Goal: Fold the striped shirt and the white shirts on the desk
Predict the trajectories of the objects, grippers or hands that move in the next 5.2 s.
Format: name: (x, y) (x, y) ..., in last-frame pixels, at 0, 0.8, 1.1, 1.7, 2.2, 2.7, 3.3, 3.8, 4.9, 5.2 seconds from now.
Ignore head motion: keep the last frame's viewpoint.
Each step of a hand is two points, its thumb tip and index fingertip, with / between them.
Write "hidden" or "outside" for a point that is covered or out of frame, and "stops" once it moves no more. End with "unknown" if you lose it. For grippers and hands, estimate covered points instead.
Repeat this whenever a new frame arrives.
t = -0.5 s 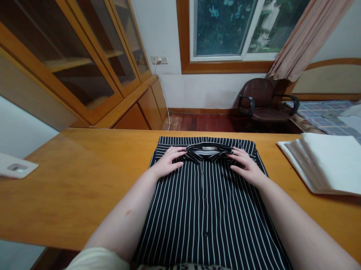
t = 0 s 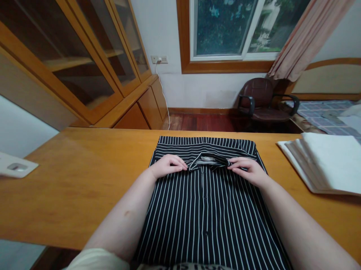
left hand: (183, 169)/(187, 171) (195, 164)/(200, 166) (184, 153)/(189, 153) (188, 169)/(179, 184) (185, 163)/(182, 151) (169, 151)/(161, 143) (159, 146)/(159, 143) (158, 148)/(159, 144) (177, 155)/(174, 145) unknown
right hand: (233, 169)/(229, 169) (229, 168)/(224, 155) (231, 167)/(226, 156) (225, 172)/(220, 171) (231, 163)/(232, 152) (242, 154)/(250, 146) (254, 152)/(255, 151) (257, 153)/(254, 152) (216, 147)/(219, 138) (235, 147)/(241, 139)

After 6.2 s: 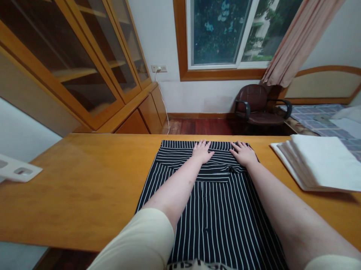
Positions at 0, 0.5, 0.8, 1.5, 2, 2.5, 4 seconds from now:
black and white striped shirt: (207, 200) (207, 201) (207, 199) (208, 193) (208, 193) (208, 189) (206, 176)
left hand: (214, 151)/(210, 142) (174, 146)/(169, 140) (175, 143)/(170, 137) (171, 139)/(167, 132) (173, 140)/(170, 136) (157, 138)/(151, 136) (157, 160)/(161, 156)
right hand: (230, 149)/(231, 142) (230, 149)/(232, 142) (230, 146)/(233, 141) (239, 142)/(244, 134) (240, 141)/(241, 139) (270, 134)/(278, 136) (256, 164)/(251, 160)

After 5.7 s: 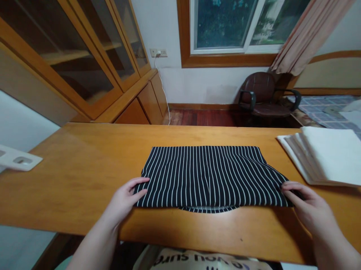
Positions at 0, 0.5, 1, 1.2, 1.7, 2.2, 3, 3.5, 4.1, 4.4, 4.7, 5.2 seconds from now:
black and white striped shirt: (209, 177) (210, 178) (209, 179) (210, 180) (209, 179) (211, 180) (211, 180) (211, 180) (204, 173) (199, 170) stops
left hand: (148, 188)/(149, 179) (147, 186)/(153, 182) (167, 171)/(169, 167) (201, 164)/(202, 153) (196, 158)/(193, 148) (173, 158)/(168, 148) (195, 185)/(192, 167) (171, 185)/(169, 170) (168, 191)/(167, 175) (168, 202)/(167, 184) (168, 198)/(168, 182) (141, 192)/(142, 181)
right hand: (283, 191)/(282, 189) (282, 192)/(278, 190) (251, 185)/(249, 178) (203, 169)/(202, 156) (213, 157)/(217, 147) (245, 159)/(251, 150) (216, 185)/(218, 168) (245, 182)/(250, 167) (240, 165)/(241, 153) (231, 156)/(231, 146) (180, 229)/(175, 211) (172, 218)/(171, 206)

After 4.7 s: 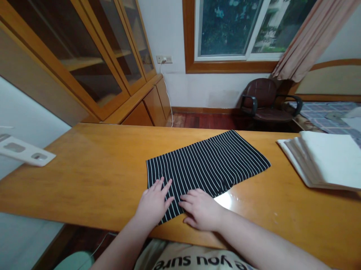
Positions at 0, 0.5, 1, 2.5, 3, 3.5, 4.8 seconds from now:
black and white striped shirt: (202, 170) (203, 171) (204, 170) (211, 165) (212, 168) stops
left hand: (172, 195)/(171, 180) (147, 188)/(147, 179) (166, 189)/(156, 171) (218, 212)/(221, 193) (193, 186)/(200, 159) (190, 166)/(192, 168) (190, 163)/(198, 163)
right hand: (183, 223)/(178, 207) (176, 214)/(175, 203) (171, 228)/(171, 190) (227, 169)/(226, 169) (229, 166)/(231, 170) (227, 170)/(227, 173) (228, 167)/(230, 159)

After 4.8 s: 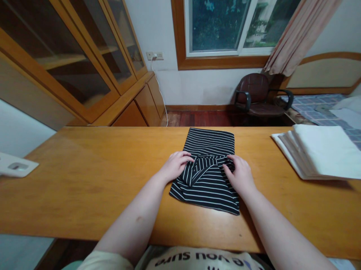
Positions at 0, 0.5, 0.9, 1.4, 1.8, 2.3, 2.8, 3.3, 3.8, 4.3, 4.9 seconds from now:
left hand: (186, 163)/(194, 163) (179, 156)/(183, 153) (181, 158)/(189, 154) (183, 156)/(183, 153) (181, 157)/(182, 153) (189, 164)/(188, 154) (186, 158)/(187, 156) (185, 159)/(186, 154) (183, 157)/(185, 152) (179, 173)/(176, 174) (178, 171)/(175, 177)
right hand: (225, 165)/(226, 157) (216, 172)/(213, 169) (226, 165)/(224, 165) (225, 167)/(224, 165) (225, 166)/(225, 165) (227, 164)/(229, 168) (232, 167)/(235, 173) (231, 167)/(235, 177) (229, 166)/(230, 162) (215, 174)/(216, 165) (221, 167)/(222, 170)

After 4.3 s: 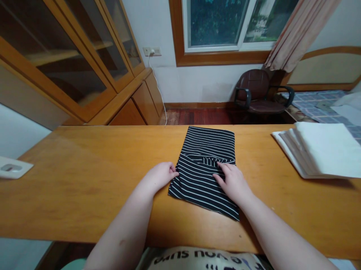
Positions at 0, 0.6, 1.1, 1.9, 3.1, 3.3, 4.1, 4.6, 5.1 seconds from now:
left hand: (177, 173)/(175, 174) (177, 171)/(174, 177) (181, 161)/(181, 155) (183, 157)/(181, 157) (206, 180)/(206, 163) (203, 176)/(202, 159) (192, 183)/(191, 163) (174, 180)/(185, 181) (180, 181)/(194, 175)
right hand: (215, 174)/(216, 164) (221, 166)/(221, 170) (221, 165)/(221, 166) (221, 164)/(221, 162) (205, 183)/(207, 164) (211, 178)/(214, 161) (220, 176)/(216, 162) (245, 167)/(235, 165) (239, 173)/(227, 168)

